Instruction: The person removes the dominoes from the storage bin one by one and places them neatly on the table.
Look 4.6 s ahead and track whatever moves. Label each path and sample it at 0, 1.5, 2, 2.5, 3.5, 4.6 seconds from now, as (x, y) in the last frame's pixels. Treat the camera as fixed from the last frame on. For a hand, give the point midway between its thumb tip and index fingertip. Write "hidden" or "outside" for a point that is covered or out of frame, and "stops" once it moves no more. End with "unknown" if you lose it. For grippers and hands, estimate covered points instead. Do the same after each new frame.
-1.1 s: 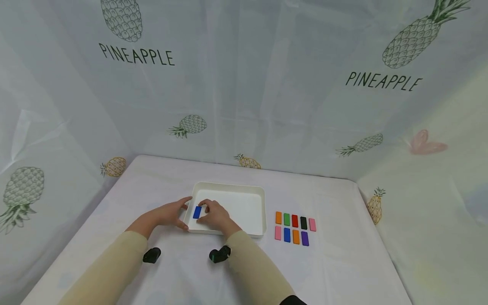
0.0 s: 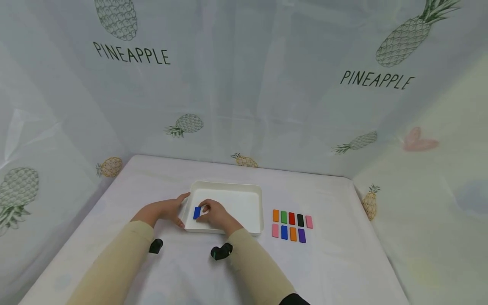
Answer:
blue domino: (197, 213) (226, 211) (246, 213) (276, 212) (309, 228) (311, 236)
right hand: (197, 216) (227, 215) (248, 215) (279, 215) (313, 231) (315, 240)

